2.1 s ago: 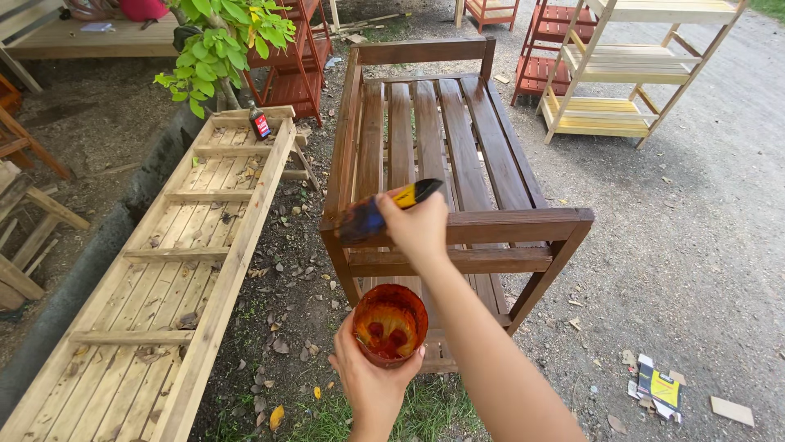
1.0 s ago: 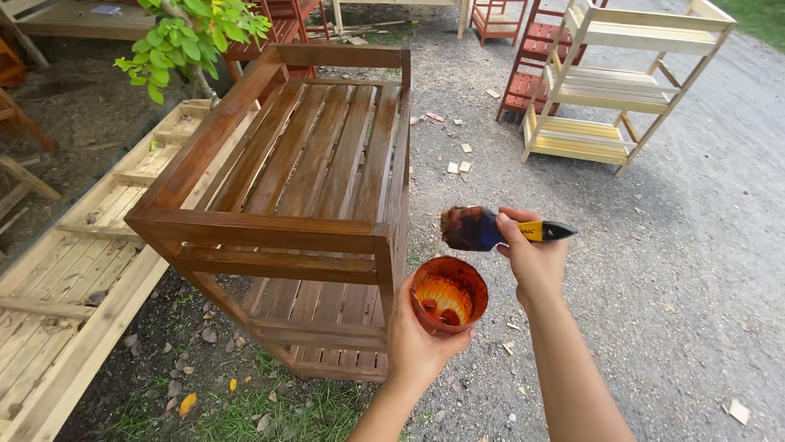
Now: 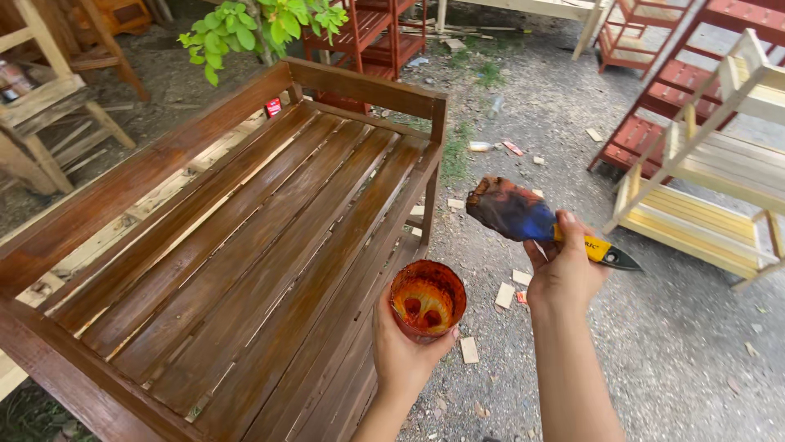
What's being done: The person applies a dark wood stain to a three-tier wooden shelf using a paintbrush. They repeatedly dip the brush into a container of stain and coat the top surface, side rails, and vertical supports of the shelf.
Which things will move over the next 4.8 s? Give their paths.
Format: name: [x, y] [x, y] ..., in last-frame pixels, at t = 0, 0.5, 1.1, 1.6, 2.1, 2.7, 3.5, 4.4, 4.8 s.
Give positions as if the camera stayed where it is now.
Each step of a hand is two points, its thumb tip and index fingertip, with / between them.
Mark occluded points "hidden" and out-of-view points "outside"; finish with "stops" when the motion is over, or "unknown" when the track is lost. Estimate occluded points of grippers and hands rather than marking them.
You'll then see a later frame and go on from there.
paintbrush with yellow and black handle: [549, 227] [431, 175] [375, 174] [408, 158] [347, 181] [322, 185] [221, 129] [172, 97] [200, 81]
red-stained plastic cup: [427, 301] [394, 249] [347, 282] [376, 293] [379, 281] [363, 275] [271, 229] [211, 188] [191, 186]
dark brown three-tier wooden shelf: [251, 270] [251, 270] [251, 270] [251, 270] [251, 270] [251, 270] [222, 190] [186, 177] [173, 183]
left hand: [453, 328]/[393, 282] [425, 259]/[357, 252] [384, 282]/[309, 300] [410, 304]/[341, 297] [407, 288]/[340, 283] [392, 277]/[327, 279] [301, 239]/[240, 224] [238, 188]/[187, 189] [219, 187]/[164, 192]
right hand: [567, 217]/[569, 219] [442, 166]/[439, 167] [380, 160]/[373, 161] [408, 145]/[407, 141] [333, 174]/[329, 168] [311, 186]/[306, 181] [207, 122]/[205, 118] [164, 81]/[161, 84] [193, 65]/[187, 65]

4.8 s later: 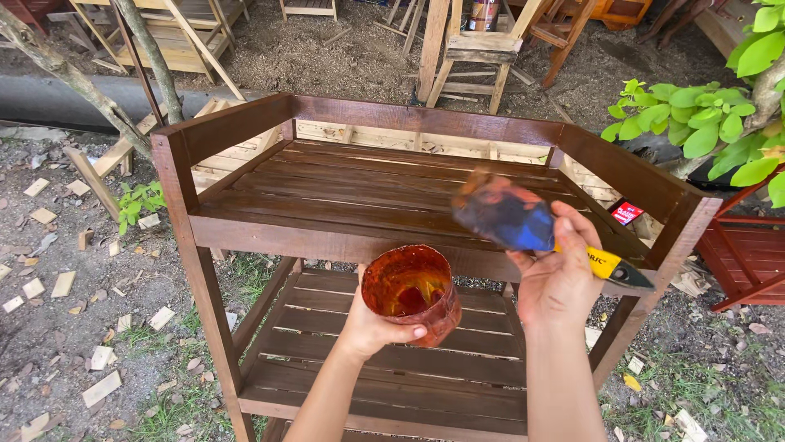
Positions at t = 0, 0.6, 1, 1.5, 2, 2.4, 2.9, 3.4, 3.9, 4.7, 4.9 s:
paintbrush with yellow and black handle: [549, 237] [425, 243] [375, 260] [374, 236] [381, 219] [386, 206] [394, 191] [406, 211] [387, 254] [585, 337] [650, 375]
red-stained plastic cup: [411, 293] [412, 284] [418, 275] [395, 259] [381, 237] [389, 222] [396, 212] [404, 236] [389, 250] [495, 301] [553, 319]
dark brown three-tier wooden shelf: [411, 264] [410, 260] [405, 263] [402, 262] [403, 269] [395, 264] [402, 254] [385, 281] stops
left hand: [422, 332]/[394, 266] [426, 319]/[417, 253] [425, 309]/[404, 244] [401, 290]/[383, 230] [401, 265]/[373, 217] [408, 246]/[378, 205] [415, 235]/[384, 193] [418, 269]/[391, 210] [395, 293]/[368, 222] [499, 351]/[481, 269] [559, 368]/[539, 289]
right hand: [567, 218]/[561, 209] [407, 265]/[432, 252] [479, 283]/[477, 261] [471, 251]/[476, 242] [457, 208]/[467, 190] [452, 188]/[455, 173] [454, 184]/[455, 179] [397, 206]/[410, 179] [400, 272]/[404, 243] [624, 366]/[639, 353] [676, 406]/[715, 400]

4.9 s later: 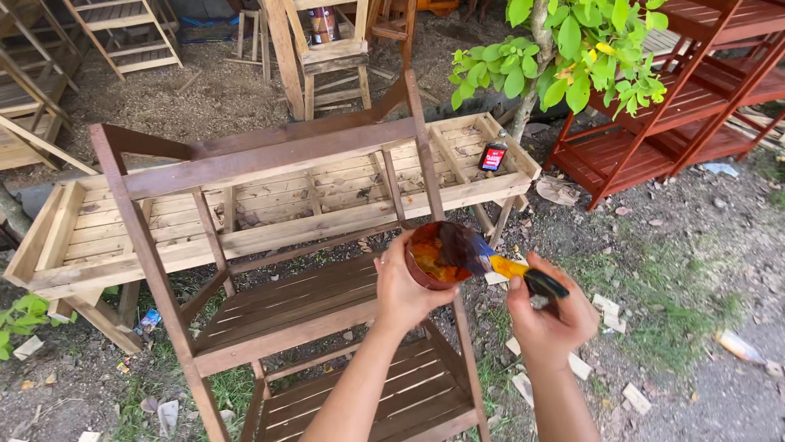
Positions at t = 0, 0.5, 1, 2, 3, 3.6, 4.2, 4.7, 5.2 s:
paintbrush with yellow and black handle: [500, 263] [554, 229] [512, 190] [497, 194] [481, 184] [475, 128] [445, 98] [453, 128] [461, 134]
red-stained plastic cup: [437, 255] [483, 234] [451, 199] [434, 208] [419, 192] [406, 190] [398, 191] [388, 203] [387, 201]
left hand: [454, 292]/[419, 236] [502, 267]/[459, 216] [468, 225]/[424, 183] [450, 230]/[408, 194] [438, 211]/[395, 179] [429, 204]/[382, 181] [420, 206]/[373, 182] [410, 218]/[362, 196] [410, 216]/[363, 191]
right hand: [522, 277]/[540, 260] [547, 230]/[563, 225] [530, 179]/[523, 186] [484, 193]/[493, 190] [475, 184]/[475, 174] [462, 130]/[470, 111] [434, 100]/[442, 82] [444, 133]/[449, 115] [452, 133]/[456, 116]

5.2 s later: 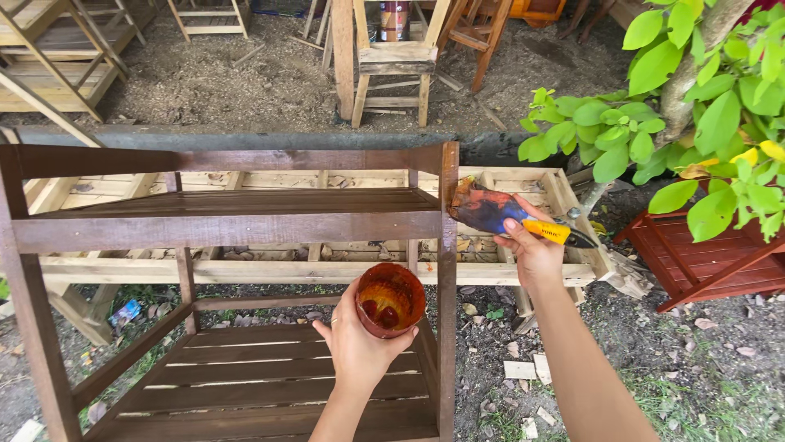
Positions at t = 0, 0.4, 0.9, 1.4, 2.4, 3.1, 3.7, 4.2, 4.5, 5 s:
paintbrush with yellow and black handle: [520, 221] [515, 163] [511, 288] [503, 217] [486, 303] [479, 313] [487, 397] [490, 397] outside [487, 381]
red-stained plastic cup: [389, 301] [387, 305] [398, 330] [395, 332] [392, 381] [386, 381] [375, 435] outside outside outside
left hand: [416, 333]/[360, 278] [413, 338]/[356, 284] [423, 364]/[368, 308] [421, 364]/[362, 309] [423, 410]/[357, 363] [418, 407]/[351, 362] outside/[343, 416] outside outside outside
right hand: [507, 219]/[519, 193] [506, 167]/[522, 141] [494, 295]/[494, 267] [483, 227]/[485, 198] [468, 316]/[461, 294] [463, 325]/[458, 302] [473, 408]/[468, 390] [476, 408]/[473, 380] outside [473, 395]/[473, 370]

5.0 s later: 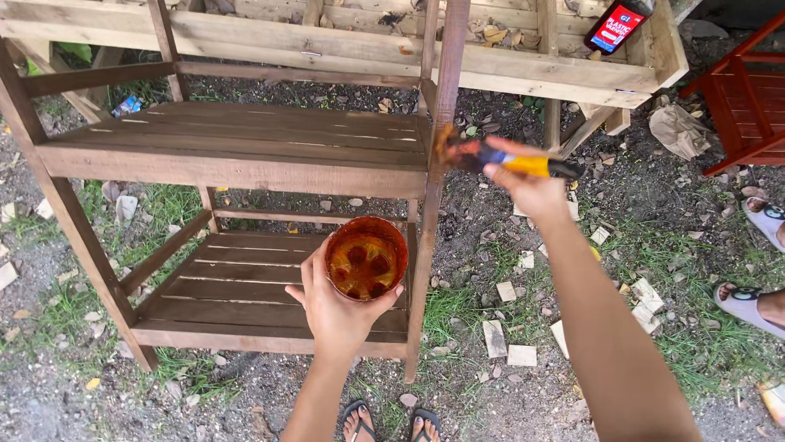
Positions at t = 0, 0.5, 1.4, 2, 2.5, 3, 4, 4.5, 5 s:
paintbrush with yellow and black handle: [505, 160] [488, 154] [484, 221] [459, 283] [451, 303] [449, 317] [437, 374] [437, 361] [431, 367]
red-stained plastic cup: [365, 259] [365, 279] [368, 293] [367, 320] [371, 324] [369, 344] [370, 361] [366, 373] [366, 376]
left hand: [397, 290]/[332, 238] [400, 306]/[326, 261] [398, 318]/[332, 273] [394, 348]/[336, 302] [398, 353]/[341, 306] [391, 373]/[341, 324] [398, 386]/[342, 345] [395, 399]/[337, 358] [392, 402]/[338, 361]
right hand: [485, 175]/[491, 148] [469, 160]/[479, 137] [467, 231]/[469, 206] [457, 290]/[461, 282] [442, 304]/[441, 285] [446, 316]/[438, 304] [433, 370]/[425, 357] [438, 360]/[431, 349] [432, 371]/[422, 360]

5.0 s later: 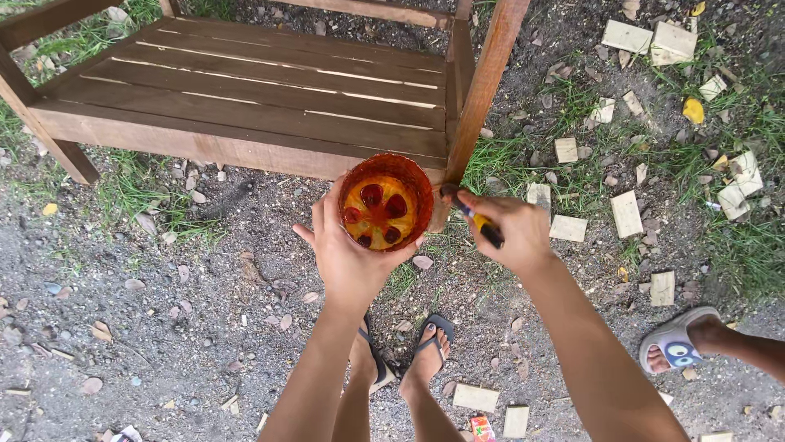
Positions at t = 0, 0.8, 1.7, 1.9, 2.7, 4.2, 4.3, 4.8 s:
paintbrush with yellow and black handle: [471, 214] [455, 243] [408, 234] [404, 227] [405, 228] [494, 217] [475, 247] [500, 156]
red-stained plastic cup: [385, 204] [373, 220] [292, 231] [295, 232] [299, 228] [384, 224] [382, 223] [385, 216]
left hand: [420, 243]/[344, 178] [409, 252]/[334, 197] [348, 253]/[268, 216] [349, 255]/[262, 215] [348, 252]/[263, 206] [432, 256]/[365, 202] [430, 255]/[360, 202] [434, 250]/[352, 187]
right hand: [471, 219]/[459, 205] [452, 248]/[451, 229] [407, 234]/[404, 216] [409, 225]/[415, 209] [410, 234]/[415, 232] [479, 219]/[496, 198] [457, 245]/[472, 225] [489, 157]/[502, 126]

